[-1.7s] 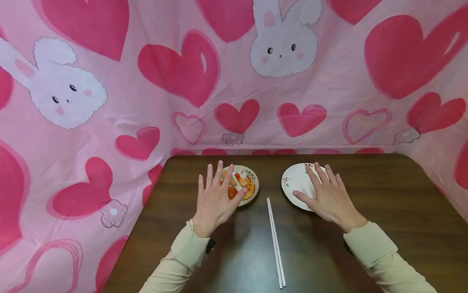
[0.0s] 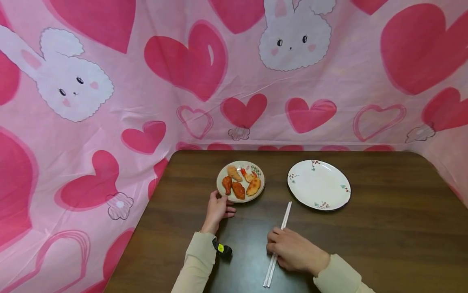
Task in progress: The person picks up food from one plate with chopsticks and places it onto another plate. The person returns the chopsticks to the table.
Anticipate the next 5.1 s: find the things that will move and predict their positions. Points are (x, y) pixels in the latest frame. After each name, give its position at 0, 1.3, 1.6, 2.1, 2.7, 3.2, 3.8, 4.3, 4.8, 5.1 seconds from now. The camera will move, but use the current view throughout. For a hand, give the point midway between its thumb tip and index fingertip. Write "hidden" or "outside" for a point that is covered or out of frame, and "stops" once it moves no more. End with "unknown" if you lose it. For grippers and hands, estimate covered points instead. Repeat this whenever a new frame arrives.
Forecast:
pair of pale pink chopsticks: (278, 243) (280, 246) (276, 239) (286, 218) (285, 216) (288, 217) (290, 219) (289, 220) (290, 220) (290, 214)
right hand: (275, 259) (269, 259) (265, 248) (285, 220) (284, 217) (286, 217) (283, 220) (281, 221) (283, 222) (282, 214)

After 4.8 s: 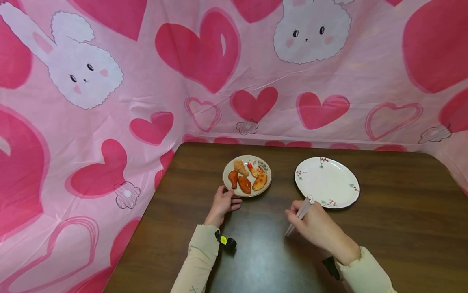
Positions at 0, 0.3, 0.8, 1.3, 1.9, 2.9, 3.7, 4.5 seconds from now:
pair of pale pink chopsticks: (299, 217) (300, 212) (300, 189) (276, 169) (270, 163) (261, 160) (263, 163) (267, 164)
right hand: (291, 219) (291, 211) (289, 187) (267, 166) (264, 160) (253, 159) (255, 164) (259, 163)

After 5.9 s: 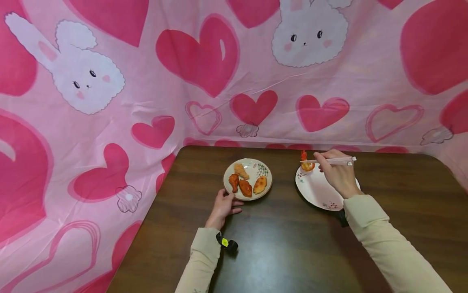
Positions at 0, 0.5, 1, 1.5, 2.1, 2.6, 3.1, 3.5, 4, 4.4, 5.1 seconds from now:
pair of pale pink chopsticks: (327, 161) (334, 163) (333, 164) (331, 163) (331, 164) (333, 164) (334, 163) (330, 160) (300, 163) (275, 167) (260, 171)
shrimp with red tail: (306, 164) (314, 168) (315, 170) (315, 171) (314, 171) (316, 174) stops
right hand: (318, 157) (326, 161) (326, 159) (325, 158) (326, 158) (328, 159) (329, 157) (322, 154) (293, 160) (267, 164) (250, 168)

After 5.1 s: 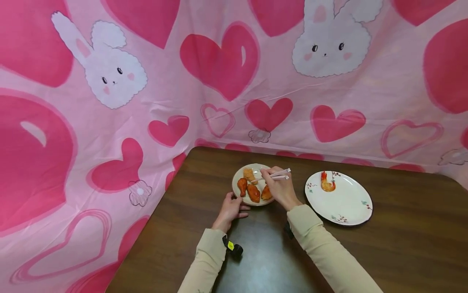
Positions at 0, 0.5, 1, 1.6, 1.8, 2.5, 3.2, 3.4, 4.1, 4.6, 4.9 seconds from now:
pair of pale pink chopsticks: (271, 177) (269, 176) (271, 177) (281, 181) (280, 181) (281, 183) (286, 182) (288, 181) (308, 180) (332, 180) (350, 184)
pale golden drumstick: (249, 175) (249, 175) (252, 176) (259, 175) (259, 176) (259, 175) (263, 174) (264, 172) (280, 165) (301, 163) (317, 165)
right hand: (261, 173) (260, 172) (262, 174) (272, 177) (272, 178) (272, 178) (277, 179) (280, 179) (301, 175) (324, 174) (342, 176)

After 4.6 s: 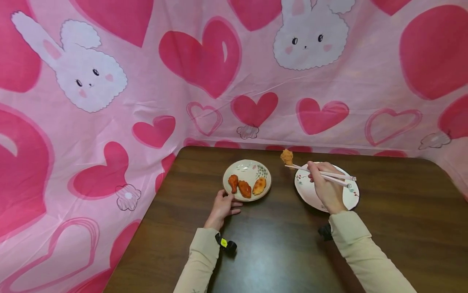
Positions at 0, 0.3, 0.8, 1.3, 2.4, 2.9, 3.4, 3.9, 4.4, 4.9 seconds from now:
pair of pale pink chopsticks: (318, 172) (336, 175) (362, 182) (367, 185) (360, 186) (362, 186) (360, 182) (321, 178) (269, 183) (262, 183)
pale golden drumstick: (287, 157) (303, 158) (328, 165) (334, 169) (331, 174) stops
right hand: (311, 166) (328, 167) (355, 173) (359, 178) (356, 179) (357, 178) (354, 174) (313, 171) (262, 177) (255, 178)

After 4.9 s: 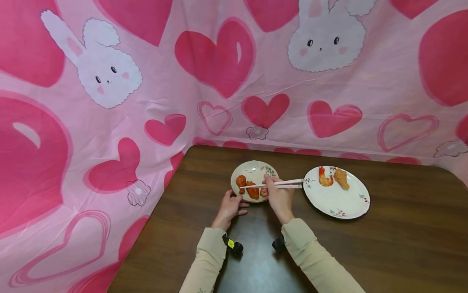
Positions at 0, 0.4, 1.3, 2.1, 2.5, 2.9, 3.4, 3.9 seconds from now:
pair of pale pink chopsticks: (271, 185) (267, 186) (264, 191) (268, 190) (282, 187) (303, 186) (317, 186) (334, 190)
reddish-brown drumstick: (241, 182) (241, 182) (242, 181) (243, 177) (256, 172) (273, 167) (287, 166) (301, 169)
right hand: (264, 179) (261, 180) (254, 186) (257, 185) (274, 182) (292, 180) (308, 180) (326, 181)

